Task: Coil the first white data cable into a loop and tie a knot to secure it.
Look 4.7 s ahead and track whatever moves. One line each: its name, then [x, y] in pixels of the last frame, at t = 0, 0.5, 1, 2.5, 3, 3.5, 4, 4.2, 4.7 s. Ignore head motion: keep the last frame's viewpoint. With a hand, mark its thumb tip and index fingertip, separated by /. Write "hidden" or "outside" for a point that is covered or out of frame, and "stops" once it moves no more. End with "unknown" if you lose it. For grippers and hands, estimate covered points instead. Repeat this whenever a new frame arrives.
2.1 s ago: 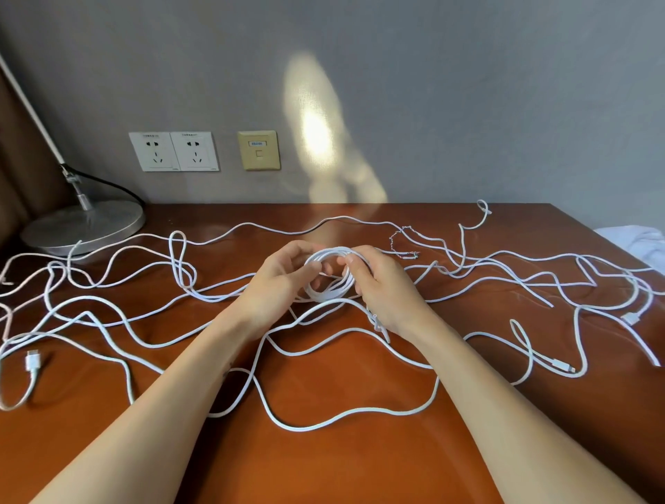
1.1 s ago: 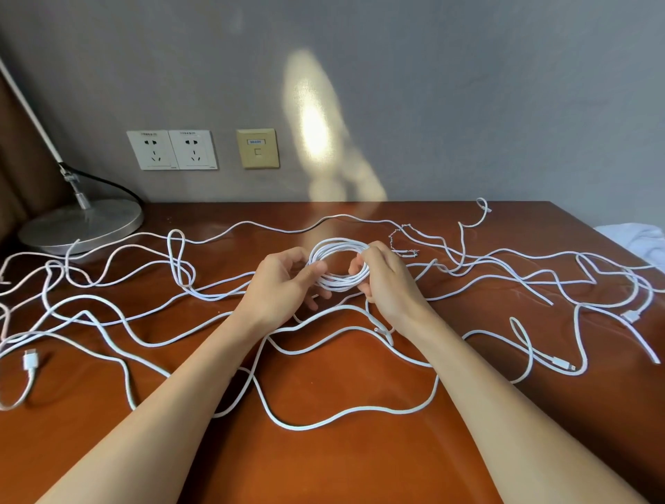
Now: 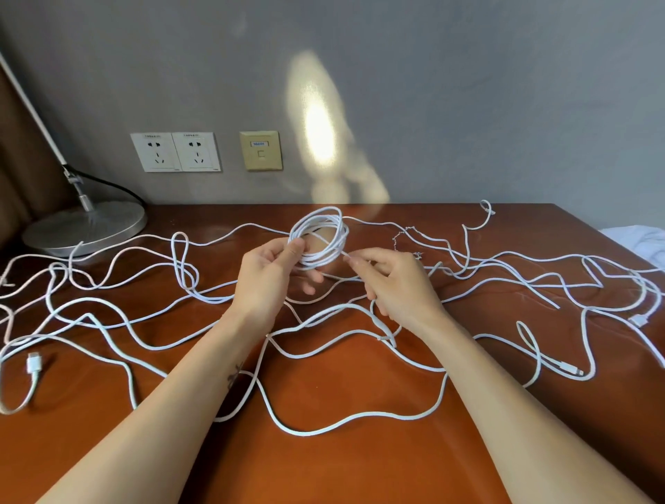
first white data cable: [318, 238] [301, 244] [319, 259] [361, 296] [348, 265] [325, 255] [320, 263] [321, 268] [348, 286]
left hand: [301, 241]/[314, 252] [281, 247]/[293, 256] [299, 254]/[309, 267] [339, 283]/[345, 300] [324, 261]/[337, 275] [300, 247]/[317, 259] [298, 248]/[307, 261] [307, 253]/[310, 267] [328, 270]/[325, 288]
right hand: [357, 257]/[348, 255] [340, 275]/[330, 266] [345, 264]/[336, 268] [365, 249]/[361, 253] [364, 266]/[353, 270] [327, 285]/[312, 289] [335, 279]/[324, 287] [338, 268]/[330, 273] [355, 256]/[353, 260]

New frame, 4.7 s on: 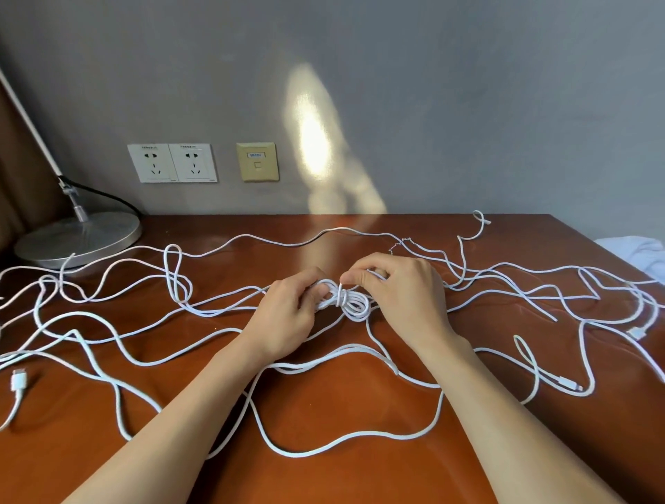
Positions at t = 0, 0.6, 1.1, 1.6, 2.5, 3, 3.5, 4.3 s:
first white data cable: [343, 299] [346, 289] [317, 264] [317, 275] [351, 297] [349, 295] [348, 295] [342, 293]
left hand: [322, 282]/[319, 301] [327, 277]/[328, 303] [294, 260]/[308, 275] [302, 263]/[306, 276] [331, 286]/[341, 296] [329, 285]/[338, 294] [329, 284]/[335, 293] [319, 283]/[327, 284]
right hand: [350, 269]/[348, 272] [366, 281]/[360, 280] [331, 292]/[322, 291] [336, 283]/[338, 287] [346, 270]/[353, 268] [346, 266]/[383, 233] [345, 268]/[369, 253] [362, 269]/[349, 264]

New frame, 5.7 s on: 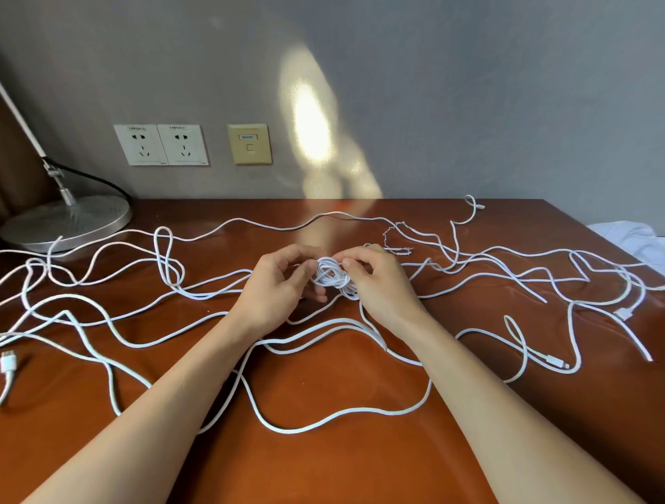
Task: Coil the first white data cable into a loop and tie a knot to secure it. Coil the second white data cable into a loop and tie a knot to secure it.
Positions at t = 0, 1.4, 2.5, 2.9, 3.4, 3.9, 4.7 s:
first white data cable: [332, 275] [316, 267] [329, 266] [383, 234] [487, 224] [527, 231] [535, 222]
left hand: [311, 262]/[324, 259] [268, 260]/[280, 249] [305, 262]/[312, 258] [364, 229]/[368, 220] [473, 208]/[474, 207] [516, 218]/[516, 218] [522, 228]/[528, 209]
right hand: [350, 257]/[333, 259] [321, 274]/[323, 248] [337, 267]/[336, 248] [398, 235]/[394, 217] [507, 221]/[505, 215] [546, 226]/[544, 220] [557, 232]/[557, 208]

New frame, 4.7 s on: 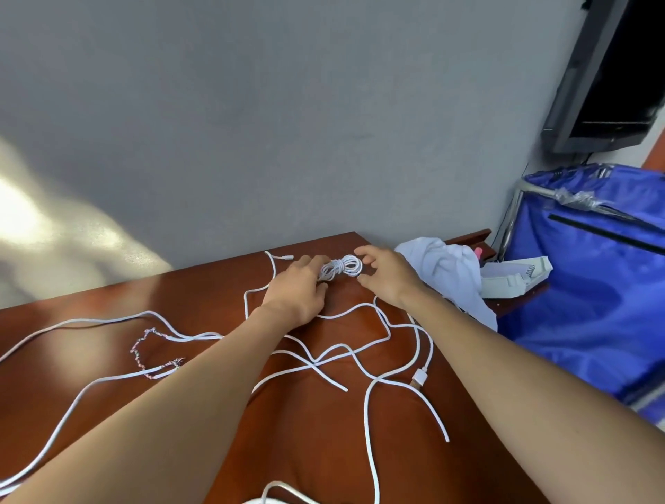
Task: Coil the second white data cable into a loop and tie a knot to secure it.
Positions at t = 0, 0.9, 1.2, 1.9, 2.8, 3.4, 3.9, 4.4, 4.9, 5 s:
second white data cable: [146, 313] [366, 310] [365, 310] [345, 284] [137, 348] [39, 390] [18, 383] [12, 382] [19, 391] [20, 398]
left hand: [324, 282]/[327, 258] [354, 321]/[359, 300] [356, 323]/[361, 312] [311, 294]/[313, 301] outside/[40, 421] outside outside outside outside outside
right hand: [359, 276]/[355, 249] [385, 322]/[378, 320] [387, 325]/[370, 311] [380, 300]/[370, 306] [103, 396]/[79, 405] outside outside outside outside outside

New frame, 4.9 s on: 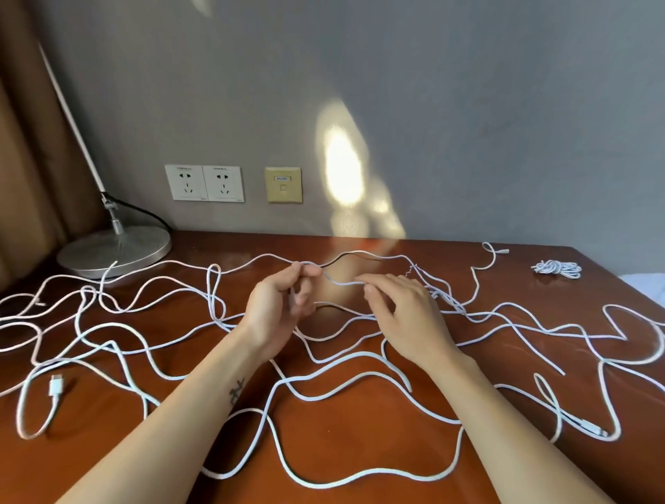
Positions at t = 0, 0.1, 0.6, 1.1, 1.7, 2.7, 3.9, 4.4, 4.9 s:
second white data cable: [337, 282] [337, 284] [332, 294] [310, 321] [322, 309] [336, 280] [325, 291] [310, 297] [297, 298]
left hand: [299, 267]/[321, 276] [300, 265]/[319, 273] [283, 253]/[304, 249] [271, 258]/[293, 240] [304, 265]/[324, 277] [314, 290]/[322, 324] [305, 270]/[311, 281] [302, 274]/[310, 287] [270, 261]/[295, 268]
right hand: [371, 287]/[359, 280] [372, 292]/[359, 285] [355, 304]/[346, 298] [341, 331]/[325, 334] [352, 308]/[345, 308] [372, 287]/[380, 310] [358, 303]/[348, 297] [348, 315]/[345, 315] [329, 335]/[323, 334]

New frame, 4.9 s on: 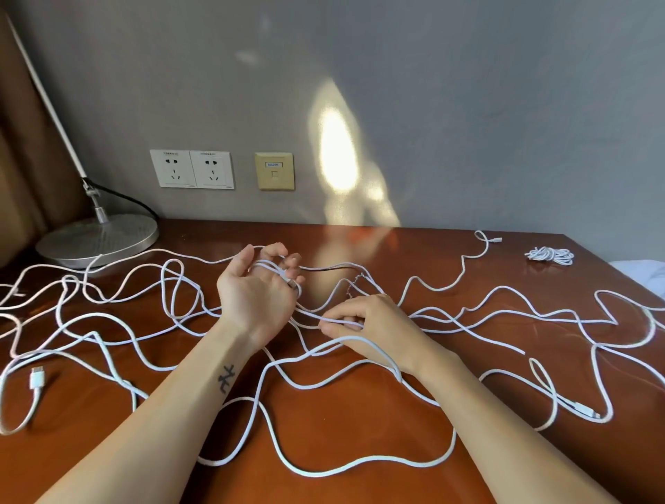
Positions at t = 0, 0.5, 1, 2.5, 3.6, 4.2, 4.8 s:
second white data cable: [291, 286] [295, 280] [301, 280] [290, 267] [274, 260] [283, 272] [287, 278]
left hand: [262, 248]/[288, 254] [298, 256]/[316, 274] [324, 280]/[315, 302] [277, 257]/[262, 285] [291, 242]/[312, 245] [309, 264]/[324, 257] [327, 283]/[318, 294]
right hand: [324, 323]/[318, 322] [343, 299]/[336, 289] [356, 275]/[354, 275] [354, 287]/[349, 284] [331, 293]/[347, 296] [350, 286]/[343, 279] [354, 284]/[341, 268]

